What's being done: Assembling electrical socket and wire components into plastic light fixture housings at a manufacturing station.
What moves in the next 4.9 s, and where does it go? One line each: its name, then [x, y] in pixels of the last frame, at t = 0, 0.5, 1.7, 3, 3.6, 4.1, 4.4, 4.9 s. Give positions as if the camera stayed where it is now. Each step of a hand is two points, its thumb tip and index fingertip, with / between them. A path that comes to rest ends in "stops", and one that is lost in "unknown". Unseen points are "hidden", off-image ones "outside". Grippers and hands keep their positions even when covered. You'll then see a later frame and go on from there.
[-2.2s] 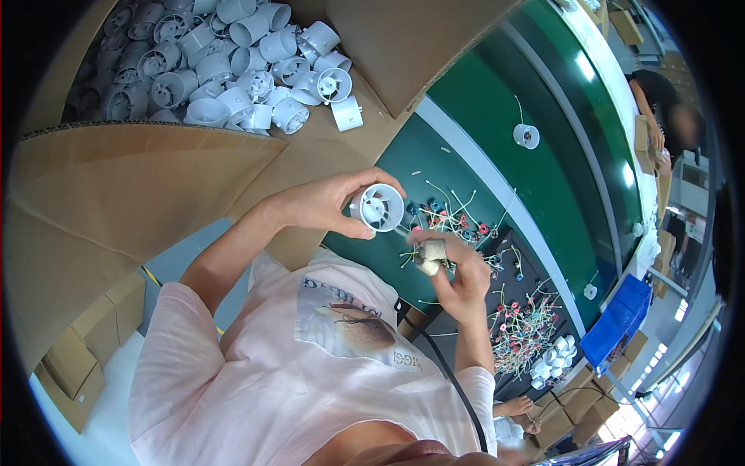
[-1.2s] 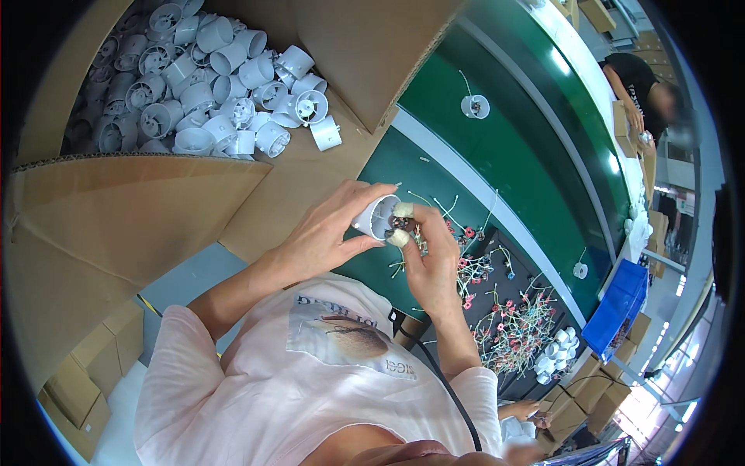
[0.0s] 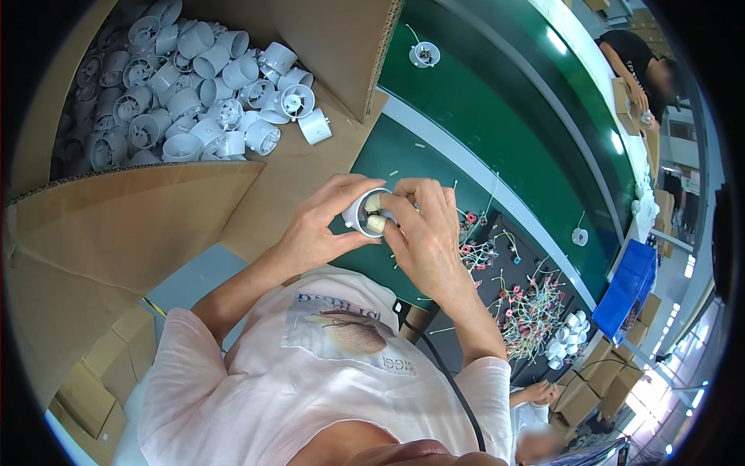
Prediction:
white plastic housing: [369, 212] [371, 213] [425, 79] hidden hidden hidden hidden hidden
socket with white wire: [371, 214] [373, 213] [426, 80] hidden hidden hidden hidden hidden
white plastic housing: [314, 126] [314, 126] [314, 126] [332, 159] [357, 190] [340, 185] stops
socket with white wire: hidden hidden hidden [435, 191] [402, 165] [416, 202] [400, 189] [391, 167]
left hand: [374, 235]/[380, 181] [373, 234]/[382, 187] [321, 138]/[324, 104] [308, 146]/[340, 146] [354, 209]/[368, 171] [342, 220]/[353, 157] [343, 220]/[356, 157] [348, 219]/[355, 155]
right hand: [394, 222]/[385, 202] [386, 217]/[386, 198] [398, 202]/[399, 192] [446, 197]/[438, 175] [414, 174]/[412, 154] [432, 204]/[428, 182] [418, 194]/[410, 171] [403, 182]/[400, 157]

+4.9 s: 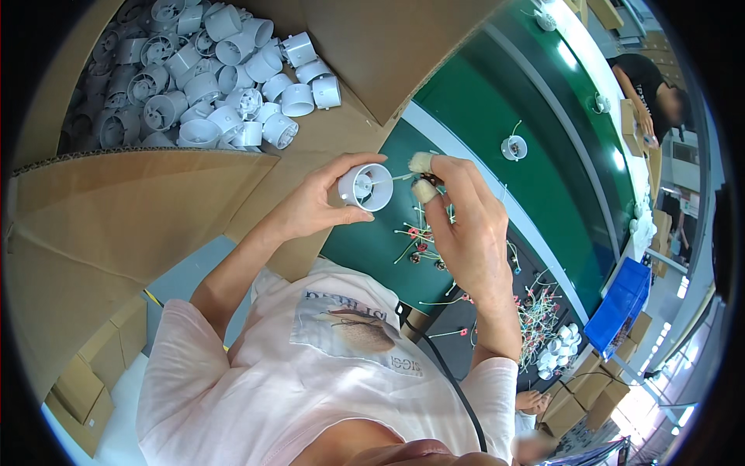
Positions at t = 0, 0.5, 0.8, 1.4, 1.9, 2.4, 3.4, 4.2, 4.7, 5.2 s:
white plastic housing: [367, 188] [372, 193] [377, 201] [382, 202] [385, 198] [412, 166] [466, 93] [466, 93] hidden hidden
socket with white wire: [428, 178] [389, 199] [403, 203] [391, 208] [387, 198] [420, 169] [466, 94] [466, 94] hidden hidden
white plastic housing: [326, 91] [326, 91] [326, 91] [326, 91] [326, 91] [326, 91] [367, 168] [382, 206] [387, 213] [390, 209]
socket with white wire: hidden hidden hidden hidden hidden hidden [453, 201] [511, 236] [466, 209] [449, 231]
left hand: [365, 221]/[378, 159] [375, 217]/[389, 162] [379, 229]/[394, 175] [384, 226]/[397, 177] [383, 220]/[391, 174] [391, 191]/[396, 141] [366, 189]/[362, 146] [377, 232]/[393, 183] [378, 241]/[402, 185] [381, 240]/[404, 182]
right hand: [428, 191]/[430, 167] [394, 212]/[394, 182] [411, 212]/[409, 187] [398, 213]/[398, 195] [400, 207]/[401, 190] [427, 175]/[428, 161] [443, 201]/[448, 194] [503, 237]/[507, 216] [464, 216]/[467, 191] [451, 230]/[454, 209]

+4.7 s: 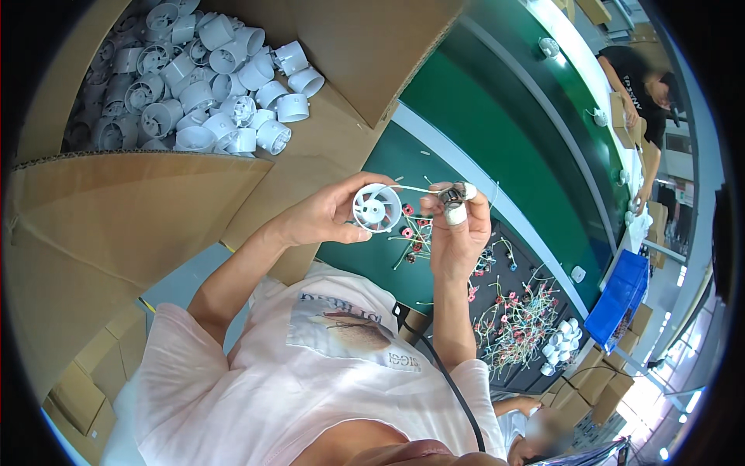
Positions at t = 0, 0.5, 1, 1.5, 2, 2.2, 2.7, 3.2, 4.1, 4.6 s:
white plastic housing: [376, 207] [379, 202] [388, 213] [390, 211] [396, 214] [389, 200] [463, 97] [463, 97] [463, 97] hidden
socket with white wire: [452, 197] [435, 218] [401, 221] [399, 215] [399, 215] [395, 202] [466, 98] [466, 98] hidden hidden
white plastic housing: [292, 107] [292, 107] [292, 107] [292, 107] [292, 107] [292, 107] [296, 107] [339, 144] [375, 199] [376, 194]
socket with white wire: hidden hidden hidden hidden hidden hidden hidden [416, 206] [476, 220] [461, 213]
left hand: [371, 239]/[392, 184] [373, 238]/[394, 181] [380, 235]/[399, 185] [382, 233]/[398, 187] [384, 234]/[396, 187] [383, 225]/[394, 178] [288, 125]/[288, 93] [335, 152]/[346, 131] [377, 225]/[389, 179] [376, 226]/[393, 172]
right hand: [454, 209]/[456, 185] [442, 224]/[444, 204] [403, 228]/[405, 207] [401, 224]/[399, 206] [407, 216]/[403, 199] [401, 205]/[396, 193] [467, 128]/[471, 120] [417, 212]/[418, 198] [477, 223]/[479, 204] [464, 222]/[464, 203]

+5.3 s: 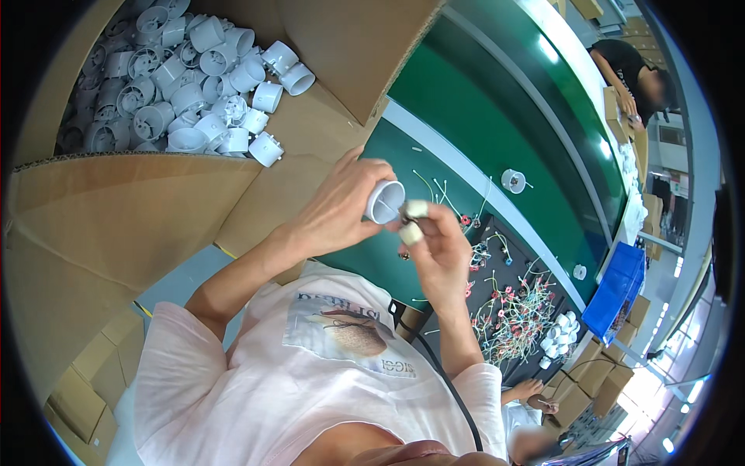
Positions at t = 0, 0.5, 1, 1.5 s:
socket with white wire: [407, 220] [400, 211] [393, 210] [385, 209]
left hand: [379, 210]/[394, 169] [379, 224]/[400, 175] [381, 230]/[400, 183] [379, 230]/[392, 184]
right hand: [408, 229]/[413, 208] [413, 221]/[412, 199] [404, 220]/[405, 199] [396, 216]/[398, 199]

